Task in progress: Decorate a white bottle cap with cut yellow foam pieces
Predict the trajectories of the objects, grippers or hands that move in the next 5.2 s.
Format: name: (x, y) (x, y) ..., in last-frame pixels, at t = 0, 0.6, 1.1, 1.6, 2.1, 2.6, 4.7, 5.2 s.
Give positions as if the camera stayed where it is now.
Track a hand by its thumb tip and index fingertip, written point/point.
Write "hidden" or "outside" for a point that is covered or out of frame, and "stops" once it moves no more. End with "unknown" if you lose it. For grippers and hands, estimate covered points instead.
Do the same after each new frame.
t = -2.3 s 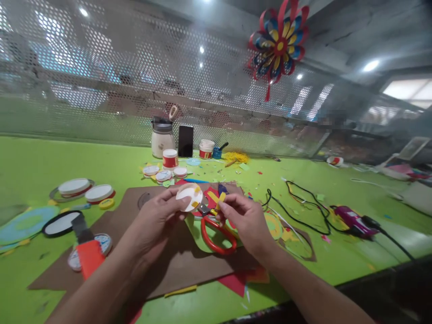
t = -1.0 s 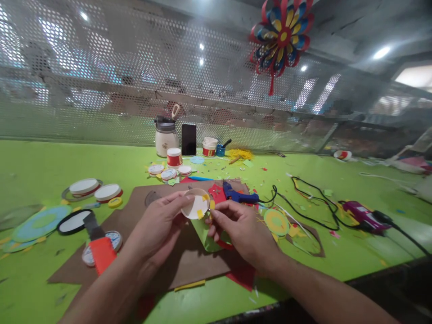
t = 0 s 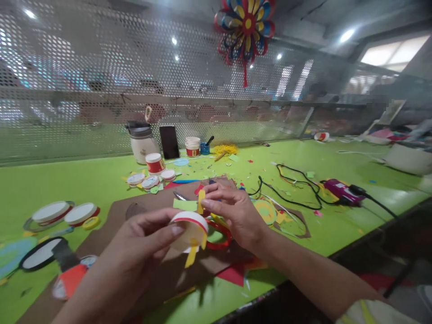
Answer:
white bottle cap with red rim: (189, 230) (175, 215) (160, 203) (143, 194) (163, 211) (173, 212) hidden hidden
small yellow foam strip: (201, 201) hidden hidden hidden hidden hidden (305, 236) hidden
blue hot glue gun: (211, 193) (211, 193) (211, 193) (211, 193) (213, 197) (223, 172) (225, 189) (225, 189)
left hand: (191, 227)/(186, 219) (179, 210)/(180, 206) (159, 201)/(163, 194) (144, 194)/(141, 184) (168, 203)/(167, 196) (174, 205)/(174, 196) unknown
right hand: (202, 205)/(203, 203) (214, 189)/(209, 197) (222, 186)/(231, 188) (307, 130)/(296, 145) (227, 201)/(215, 189) (227, 178)/(228, 177) (324, 247)/(314, 240) (310, 241)/(313, 244)

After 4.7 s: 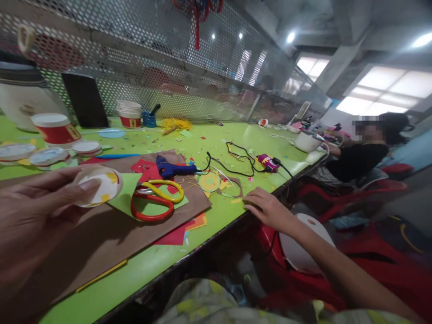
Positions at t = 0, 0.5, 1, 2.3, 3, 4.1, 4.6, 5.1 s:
white bottle cap with red rim: hidden hidden (98, 187) (74, 191) (28, 192) outside hidden outside
small yellow foam strip: (236, 201) hidden hidden (172, 197) hidden (70, 183) (68, 184) (64, 182)
right hand: (247, 206)/(242, 202) (240, 204)/(242, 205) (237, 203)/(238, 205) (176, 202)/(183, 200) (104, 177)/(77, 180) (101, 198)/(49, 211) (100, 205)/(36, 215) (99, 204)/(41, 200)

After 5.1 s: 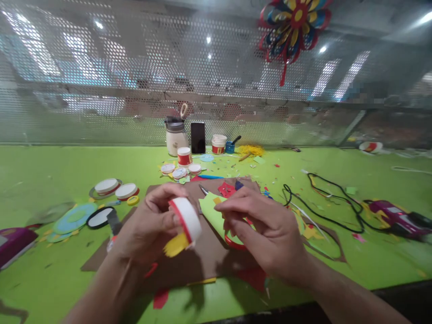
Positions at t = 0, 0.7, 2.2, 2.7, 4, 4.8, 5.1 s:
white bottle cap with red rim: (185, 221) (206, 222) (213, 232) (203, 214) (188, 198) (196, 208) (198, 209)
small yellow foam strip: (217, 202) (223, 212) (223, 223) (210, 207) (194, 188) (204, 201) (204, 202)
blue hot glue gun: (239, 185) (239, 185) (239, 185) (246, 196) (258, 171) (237, 201) (234, 204)
left hand: (179, 220)/(180, 200) (215, 219)/(205, 204) (221, 229)/(223, 217) (212, 209)/(204, 195) (193, 192)/(185, 180) (199, 203)/(196, 187) (200, 206)/(197, 187)
right hand: (231, 223)/(214, 214) (227, 214)/(218, 196) (224, 224)/(210, 204) (239, 191)/(236, 190) (255, 183)/(250, 178) (235, 213)/(240, 219) (234, 216)/(235, 219)

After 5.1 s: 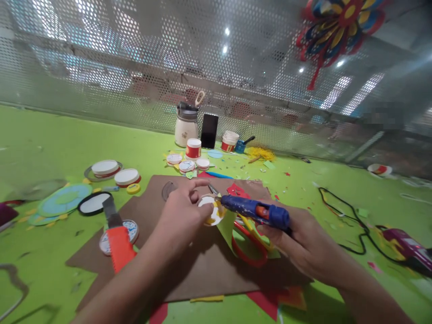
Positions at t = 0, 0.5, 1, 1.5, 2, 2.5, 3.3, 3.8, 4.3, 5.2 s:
white bottle cap with red rim: (211, 211) (211, 210) (211, 210) (211, 211) (212, 211) (212, 211) (212, 213) (213, 213) (204, 194) (219, 209)
small yellow foam strip: (219, 203) (217, 203) (218, 204) (218, 204) (219, 205) (218, 204) (220, 206) (222, 207) (216, 184) (229, 201)
blue hot glue gun: (257, 212) (254, 216) (255, 216) (256, 218) (256, 220) (255, 218) (260, 216) (270, 208) (261, 185) (251, 182)
left hand: (215, 207)/(211, 185) (212, 208)/(212, 184) (214, 207)/(211, 183) (215, 207)/(211, 184) (214, 206)/(211, 184) (213, 208)/(211, 184) (215, 211)/(214, 185) (214, 212)/(214, 184) (217, 190)/(206, 166) (231, 204)/(220, 181)
right hand: (260, 228)/(259, 230) (256, 235)/(248, 220) (259, 236)/(250, 223) (260, 236)/(253, 226) (263, 238)/(252, 219) (262, 237)/(252, 222) (262, 232)/(271, 242) (271, 225)/(262, 208) (264, 194)/(259, 183) (231, 204)/(238, 204)

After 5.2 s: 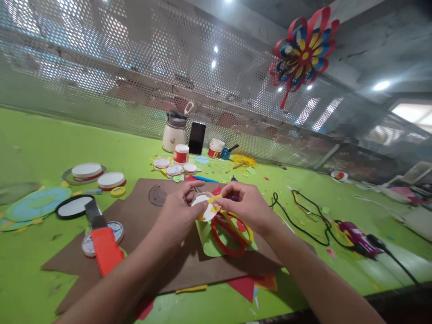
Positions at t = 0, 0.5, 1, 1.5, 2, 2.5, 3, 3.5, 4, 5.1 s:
white bottle cap with red rim: (205, 207) (207, 212) (208, 214) (207, 215) (208, 215) (209, 216) (208, 216) (208, 217) stops
small yellow foam strip: (214, 200) (211, 202) (212, 204) (211, 204) (211, 205) stops
left hand: (215, 201)/(206, 183) (214, 210)/(209, 195) (209, 214)/(212, 205) (209, 209)/(210, 208) (210, 211)/(212, 208) (205, 217)/(212, 207) (208, 215)/(212, 207) (211, 212)/(211, 209) (214, 211)/(212, 211) (215, 211)/(213, 213)
right hand: (215, 202)/(222, 202) (218, 203)/(219, 206) (218, 204)/(217, 208) (219, 204)/(218, 208) (218, 204)/(217, 210) (218, 206)/(218, 210) (217, 204)/(218, 211) (217, 206)/(216, 212) (214, 207)/(215, 213) (214, 209)/(213, 210)

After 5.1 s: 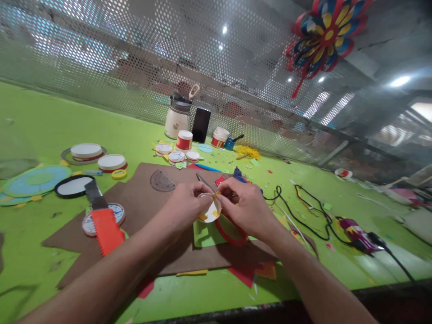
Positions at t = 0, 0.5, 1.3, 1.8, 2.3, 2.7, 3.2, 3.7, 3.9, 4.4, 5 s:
white bottle cap with red rim: (209, 207) (208, 206) (207, 205) (210, 197) (213, 190) (213, 190) (206, 183) (201, 182) (203, 184) (200, 181) (209, 204)
small yellow foam strip: (215, 196) (216, 194) (214, 193) (215, 186) (208, 178) (209, 182) (200, 177) (193, 174) (197, 176) (192, 171) (230, 197)
left hand: (218, 199)/(215, 201) (216, 199)/(214, 200) (217, 198)/(216, 198) (218, 192)/(218, 187) (219, 185)/(212, 173) (217, 191)/(212, 177) (212, 185)/(213, 177) (203, 184)/(209, 169) (205, 184)/(209, 173) (204, 184)/(210, 176) (222, 191)/(219, 181)
right hand: (217, 197)/(216, 198) (221, 198)/(212, 189) (222, 197)/(215, 191) (224, 191)/(222, 195) (216, 202)/(213, 195) (218, 198)/(208, 195) (215, 189)/(210, 190) (207, 195)/(200, 191) (203, 201)/(195, 196) (208, 201)/(197, 204) (233, 191)/(233, 193)

